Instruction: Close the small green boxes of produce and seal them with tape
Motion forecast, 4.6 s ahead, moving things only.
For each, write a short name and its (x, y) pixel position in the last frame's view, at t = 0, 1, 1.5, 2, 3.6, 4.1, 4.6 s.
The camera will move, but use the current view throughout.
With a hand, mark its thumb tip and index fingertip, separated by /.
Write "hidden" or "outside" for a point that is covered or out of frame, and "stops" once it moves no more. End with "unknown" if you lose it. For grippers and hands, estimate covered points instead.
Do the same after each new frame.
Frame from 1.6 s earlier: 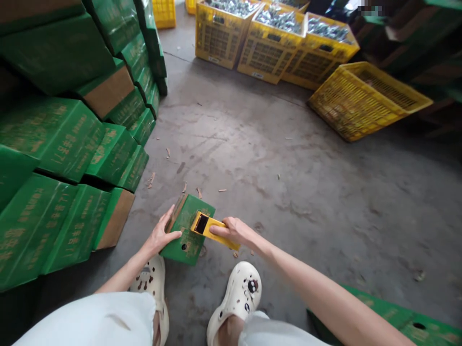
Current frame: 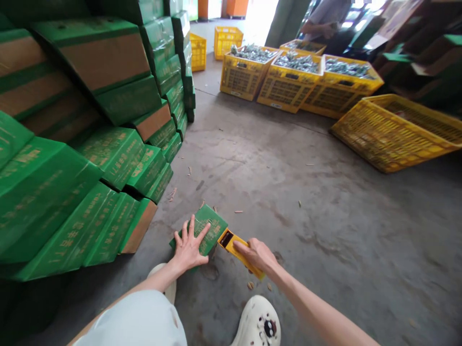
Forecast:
small green taped box: (201, 234) (178, 189) hidden hidden (128, 109) (120, 116) (107, 126)
yellow tape dispenser: (240, 253) (233, 237) (140, 207) outside (179, 157) (177, 160) (173, 162)
left hand: (203, 257)/(208, 223) (173, 195)/(146, 139) unknown
right hand: (234, 241)/(244, 254) (230, 233)/(242, 243) (110, 187)/(171, 218) unknown

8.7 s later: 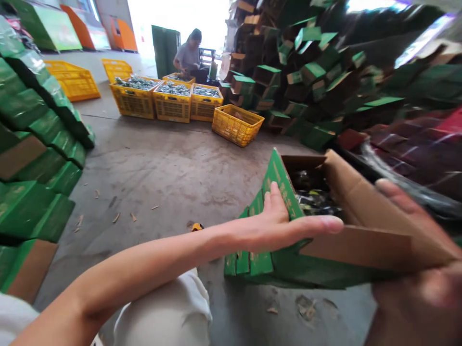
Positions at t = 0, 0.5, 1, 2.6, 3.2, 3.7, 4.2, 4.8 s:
small green produce box: (343, 221) (147, 152) (124, 224) (130, 243) (128, 243) (129, 242) (122, 241) (125, 240)
left hand: (322, 221)/(275, 186) (128, 165)/(160, 146) (111, 235)/(134, 210) (125, 243)/(117, 236) (117, 226)/(118, 232) (123, 241)/(119, 235) (121, 240)/(120, 235) (131, 256)/(131, 230)

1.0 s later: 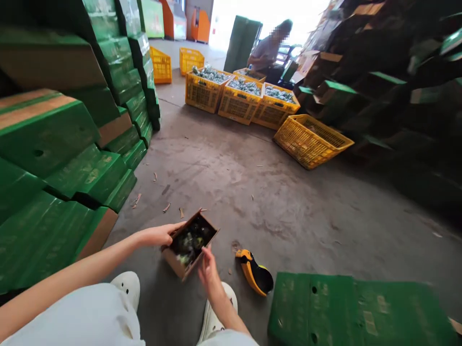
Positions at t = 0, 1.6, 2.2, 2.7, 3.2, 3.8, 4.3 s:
small green produce box: (190, 245) (183, 259) (181, 259) (183, 259) (177, 256) (180, 256) (178, 261)
left hand: (171, 247)/(193, 222) (176, 254)/(167, 239) (174, 233)/(169, 235) (175, 251)/(168, 238) (172, 249)/(169, 238) (178, 272)/(182, 240) (163, 276)/(183, 244)

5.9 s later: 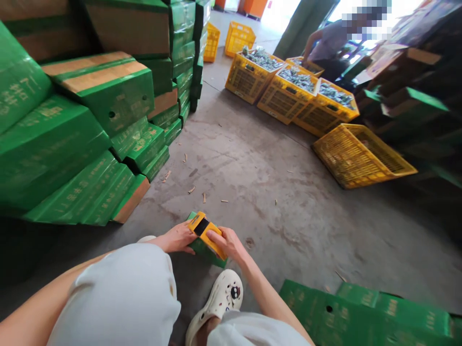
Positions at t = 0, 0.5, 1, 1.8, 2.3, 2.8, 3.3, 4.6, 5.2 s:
yellow tape dispenser: (208, 235) (205, 235) (203, 235) (212, 240) (211, 240) (213, 240) (218, 251) (227, 256) (211, 228)
small green produce box: (204, 242) (199, 241) (199, 241) (199, 241) (199, 241) (203, 243) (207, 249) (209, 249) (194, 223)
left hand: (192, 254)/(207, 235) (184, 209)/(186, 217) (194, 219)/(191, 222) (172, 210)/(170, 213) (184, 222)/(184, 220) (184, 245)/(195, 215) (194, 248)/(202, 222) (194, 261)/(213, 232) (188, 236)/(202, 208)
right hand: (205, 231)/(213, 242) (205, 232)/(213, 241) (203, 232)/(211, 240) (209, 238)/(222, 245) (208, 236)/(220, 246) (209, 238)/(220, 245) (211, 246)/(224, 254) (220, 254)/(233, 257) (207, 227)/(219, 228)

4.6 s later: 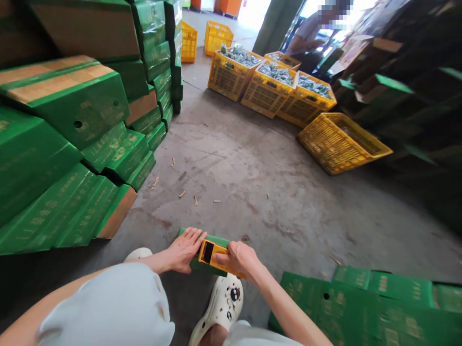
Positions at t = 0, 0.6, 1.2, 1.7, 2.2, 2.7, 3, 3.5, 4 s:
yellow tape dispenser: (220, 258) (201, 231) (227, 242) (224, 252) (241, 260) (234, 247) (230, 239) (220, 248) (246, 250)
small green produce box: (203, 252) (186, 227) (187, 227) (177, 240) (178, 242) (180, 238) (198, 239) stops
left hand: (189, 266)/(206, 234) (180, 241)/(193, 211) (183, 244)/(199, 213) (183, 258)/(200, 228) (184, 260)/(200, 229) (177, 256)/(196, 224) (194, 240)/(193, 212) (202, 237)/(202, 239) (185, 227)/(182, 229)
right hand: (214, 256)/(227, 257) (197, 230)/(211, 229) (220, 238)/(232, 243) (217, 249)/(229, 252) (234, 257)/(244, 260) unknown

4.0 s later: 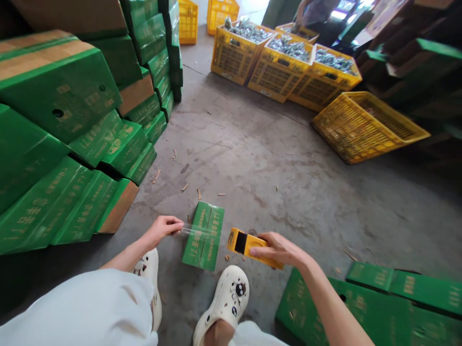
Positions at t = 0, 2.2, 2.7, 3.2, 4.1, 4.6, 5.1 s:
yellow tape dispenser: (253, 248) (226, 249) (231, 248) (225, 244) (208, 239) (177, 221) (200, 238)
small green produce box: (204, 235) (184, 227) (180, 225) (181, 224) (170, 220) (163, 204) (187, 212)
left hand: (186, 222)/(184, 224) (178, 234)/(171, 204) (174, 230)/(169, 204) (175, 230)/(169, 203) (179, 232)/(173, 199) (159, 227)/(150, 196) (178, 240)/(181, 204)
right hand: (245, 249)/(257, 251) (225, 250)/(232, 253) (226, 247)/(237, 251) (218, 243)/(230, 247) (202, 238)/(213, 241) (171, 222)/(184, 224) (196, 234)/(206, 244)

